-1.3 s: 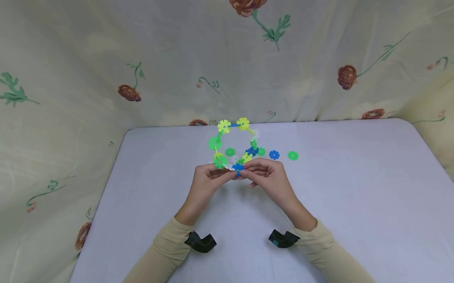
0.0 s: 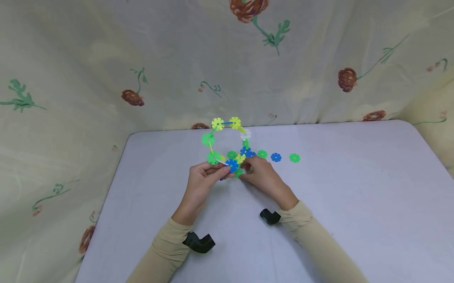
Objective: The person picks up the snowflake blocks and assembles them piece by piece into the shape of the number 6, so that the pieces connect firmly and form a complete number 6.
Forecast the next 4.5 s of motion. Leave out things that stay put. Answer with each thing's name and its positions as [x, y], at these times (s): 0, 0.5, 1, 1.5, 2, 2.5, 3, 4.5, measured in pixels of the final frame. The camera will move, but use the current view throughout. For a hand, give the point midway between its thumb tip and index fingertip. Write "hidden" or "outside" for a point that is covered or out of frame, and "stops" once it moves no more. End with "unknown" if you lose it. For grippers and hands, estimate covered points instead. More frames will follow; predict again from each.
green snowflake block: [239, 173] [240, 175] [258, 154] [246, 163] [247, 168] [242, 171] [238, 164] [242, 165]
right hand: [243, 171] [246, 174] [262, 155] [254, 164] [250, 167] [249, 169] [249, 165] [258, 160]

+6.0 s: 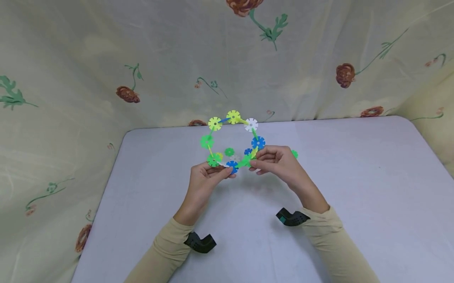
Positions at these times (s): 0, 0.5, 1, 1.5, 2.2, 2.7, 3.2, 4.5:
ring of interlocked snowflake blocks: [233, 142] [237, 145] [237, 148] [239, 154] [240, 158] [238, 160] [238, 164] [246, 171]
green snowflake block: [242, 164] [244, 168] [241, 170] [243, 176] [243, 179] [241, 182] [240, 187] [245, 193]
blue snowflake block: hidden hidden hidden hidden hidden hidden [273, 154] [261, 127]
left hand: [236, 165] [238, 168] [216, 149] [220, 153] [224, 156] [221, 156] [220, 157] [228, 161]
right hand: [256, 161] [265, 143] [265, 150] [264, 149] [265, 154] [262, 155] [275, 151] [264, 126]

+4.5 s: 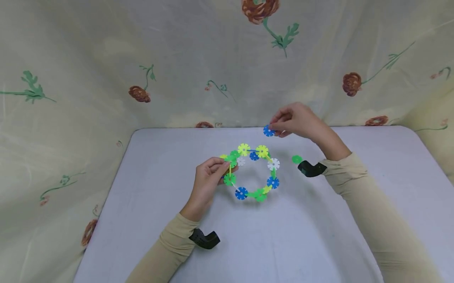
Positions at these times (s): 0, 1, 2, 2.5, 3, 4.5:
ring of interlocked snowflake blocks: [252, 173] [250, 175] [246, 178] [245, 179] [246, 175] [245, 173]
green snowflake block: [251, 194] [249, 196] [242, 198] [241, 200] [242, 197] [241, 195]
blue snowflake block: [268, 130] [232, 153] [233, 156] [233, 157] [231, 155] [257, 166]
right hand: [271, 129] [234, 148] [235, 150] [235, 152] [232, 150] [267, 154]

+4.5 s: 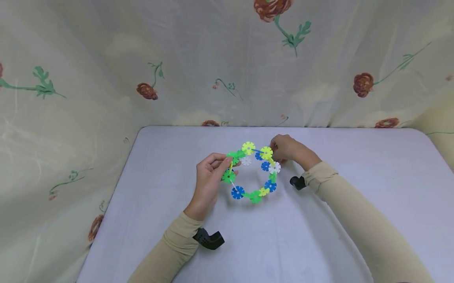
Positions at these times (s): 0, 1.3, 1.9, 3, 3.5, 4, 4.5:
green snowflake block: hidden [240, 151] [239, 154] [229, 149] [229, 150] [231, 150] [236, 152]
green snowflake block: hidden hidden hidden [303, 160] [305, 161] [303, 160] [283, 143]
right hand: [274, 155] [241, 145] [240, 148] [270, 139] [303, 155] [303, 158] [284, 139]

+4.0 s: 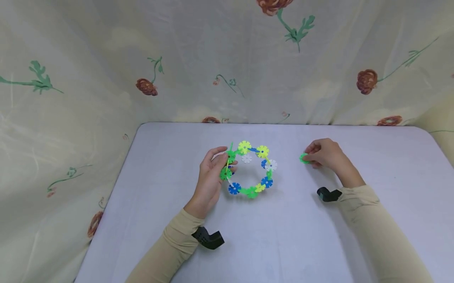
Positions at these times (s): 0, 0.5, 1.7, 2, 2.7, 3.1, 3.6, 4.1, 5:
ring of interlocked snowflake blocks: [248, 170] [252, 173] [254, 178] stops
green snowflake block: [244, 191] [247, 195] [247, 198] [245, 200] stops
green snowflake block: [231, 148] [237, 150] [242, 152] [242, 153] hidden hidden hidden hidden hidden
green snowflake block: [304, 158] [284, 141] [243, 144] [242, 144] [240, 147] [241, 148] [241, 146] stops
left hand: [232, 151] [236, 156] [240, 158] [240, 159] [238, 159] [239, 160] [239, 158] stops
right hand: [304, 156] [285, 136] [247, 140] [247, 142] [245, 145] [246, 145] [246, 143] [258, 144] [266, 153]

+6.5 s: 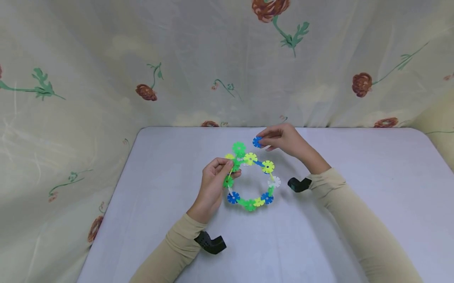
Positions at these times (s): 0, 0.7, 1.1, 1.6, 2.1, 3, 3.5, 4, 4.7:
ring of interlocked snowflake blocks: [250, 182] [252, 186] [253, 190] [252, 194] [249, 181] [246, 186] [243, 188] stops
green snowflake block: [242, 202] [241, 207] [239, 209] [237, 213] [238, 202] [241, 207] stops
green snowflake block: [239, 149] [243, 150] [245, 153] [247, 155] [237, 146] [233, 154] [231, 159] stops
blue snowflake block: [258, 142] [249, 139] [250, 143] [250, 145] [240, 137] [235, 147] [231, 151] stops
left hand: [238, 162] [240, 163] [241, 163] [243, 165] [234, 158] stops
right hand: [261, 140] [255, 138] [256, 141] [256, 145] [252, 139] [256, 165] [254, 168] [268, 167] [272, 169]

